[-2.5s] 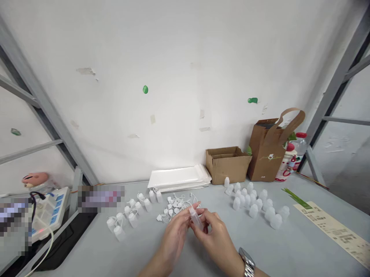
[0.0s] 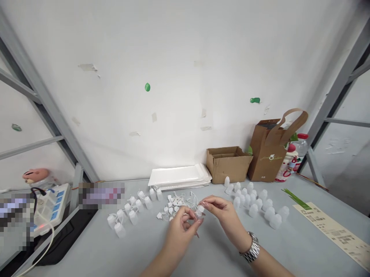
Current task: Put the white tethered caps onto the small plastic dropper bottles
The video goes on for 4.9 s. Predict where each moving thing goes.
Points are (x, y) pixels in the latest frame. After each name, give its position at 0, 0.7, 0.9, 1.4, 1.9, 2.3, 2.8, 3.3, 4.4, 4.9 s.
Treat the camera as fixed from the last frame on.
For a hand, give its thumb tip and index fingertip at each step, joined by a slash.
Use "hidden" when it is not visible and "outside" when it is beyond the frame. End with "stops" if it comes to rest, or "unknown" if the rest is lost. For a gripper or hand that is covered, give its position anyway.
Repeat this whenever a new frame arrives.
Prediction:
left hand: (203, 218)/(193, 219) (196, 218)/(186, 195) (194, 217)/(189, 195) (192, 216)/(190, 196) (190, 219)/(189, 196) (191, 218)/(183, 192) (194, 212)/(182, 192) (191, 213)/(183, 192) (192, 216)/(185, 194) (193, 217)/(186, 196)
right hand: (203, 203)/(201, 205) (200, 213)/(198, 211) (201, 211)/(202, 218) (201, 210)/(203, 221) (200, 212)/(203, 222) (198, 209)/(200, 209) (199, 210)/(199, 214) (209, 197)/(207, 203) (206, 199)/(204, 210) (206, 202)/(204, 213)

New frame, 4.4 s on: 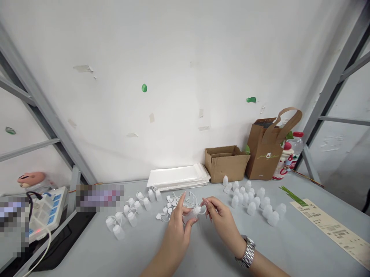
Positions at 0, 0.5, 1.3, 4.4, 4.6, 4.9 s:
small translucent dropper bottle: (191, 215) (191, 216) (192, 218) (94, 241) stops
white tethered cap: (197, 210) (197, 211) (198, 213) hidden (95, 235) (95, 235)
left hand: (191, 216)/(184, 194) (192, 217)/(185, 196) (192, 218)/(187, 198) (128, 223)/(134, 206) (169, 206)/(172, 197) (174, 202)/(174, 198)
right hand: (205, 199)/(203, 210) (204, 201)/(203, 213) (203, 204)/(202, 219) unknown

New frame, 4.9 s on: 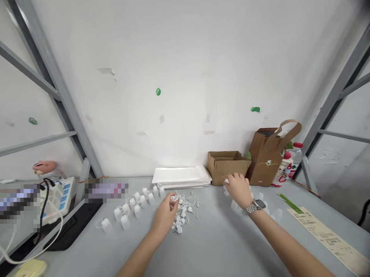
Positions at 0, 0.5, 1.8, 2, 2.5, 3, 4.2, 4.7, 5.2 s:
small translucent dropper bottle: (108, 227) (108, 227) (186, 208) (186, 210) (190, 209) (186, 207) (191, 215) stops
small translucent dropper bottle: (227, 183) (205, 190) hidden hidden hidden hidden hidden hidden hidden
white tethered cap: (174, 199) (177, 205) (199, 203) (198, 206) (198, 206) (194, 206) (189, 207) stops
left hand: (177, 199)/(177, 196) (185, 208)/(183, 193) (187, 211)/(190, 205) (190, 214)/(192, 207) (191, 217)/(196, 202) (187, 209)/(189, 199) (191, 207)/(193, 205) (185, 204)/(191, 202) (186, 206)/(193, 200)
right hand: (227, 182)/(226, 180) (205, 189)/(203, 188) (200, 199)/(198, 203) (197, 203)/(197, 208) (196, 202)/(198, 207) (196, 201)/(194, 205) (188, 219)/(194, 220) (189, 216)/(189, 218) (192, 216)/(192, 220)

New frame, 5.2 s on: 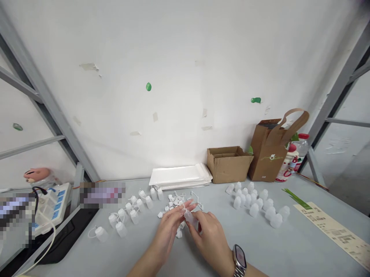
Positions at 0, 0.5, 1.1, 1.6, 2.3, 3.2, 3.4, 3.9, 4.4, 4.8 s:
left hand: (184, 210)/(191, 202) (183, 211)/(192, 201) (184, 212)/(190, 207) (185, 211)/(191, 212) (183, 211)/(193, 208) (191, 213)/(193, 204) (188, 210)/(191, 200) (184, 214)/(193, 203) (183, 212)/(193, 204) (182, 210)/(190, 203)
right hand: (191, 220)/(191, 223) (192, 221)/(192, 226) (182, 222)/(190, 226) (182, 223)/(187, 225) (190, 218)/(187, 228) (184, 223)/(185, 219) (184, 221)/(181, 228) (189, 223)/(189, 225) (187, 221)/(187, 227) (181, 225)/(183, 230)

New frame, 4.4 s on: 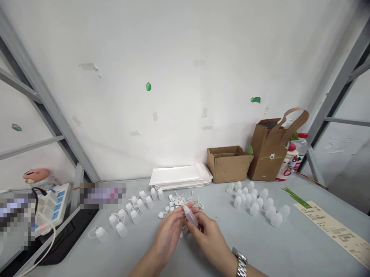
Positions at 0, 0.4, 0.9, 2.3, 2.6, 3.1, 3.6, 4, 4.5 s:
small translucent dropper bottle: (191, 218) (188, 220) (179, 208) (180, 208) (183, 210) (188, 215) stops
white tethered cap: (186, 209) (185, 211) (174, 199) (187, 204) (192, 207) (194, 213) stops
left hand: (183, 212)/(193, 204) (183, 210)/(191, 203) (178, 199)/(180, 196) (185, 209)/(181, 202) (186, 213)/(189, 205) (188, 217)/(194, 210) (186, 215)/(188, 200) (193, 218)/(192, 202) (190, 218)/(188, 198)
right hand: (188, 221)/(188, 227) (182, 225)/(184, 229) (190, 210)/(185, 213) (196, 207)/(194, 204) (196, 207)/(194, 207) (199, 212)/(197, 215) (197, 207)/(195, 209) (199, 210)/(198, 213) (197, 208)/(198, 216)

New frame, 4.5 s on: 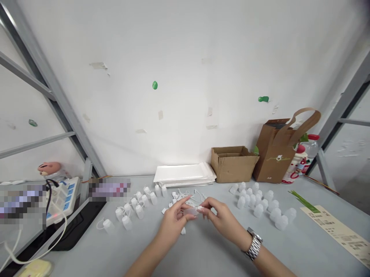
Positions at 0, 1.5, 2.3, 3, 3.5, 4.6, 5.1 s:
left hand: (193, 215)/(192, 196) (191, 203)/(189, 194) (196, 208)/(190, 196) (192, 206)/(187, 194) (194, 211)/(189, 196) (196, 216)/(193, 202) (197, 214)/(191, 200)
right hand: (200, 206)/(201, 214) (197, 206)/(199, 215) (202, 206)/(198, 206) (211, 193)/(206, 193) (205, 196)/(203, 201) (204, 201)/(201, 198) (204, 198)/(207, 207)

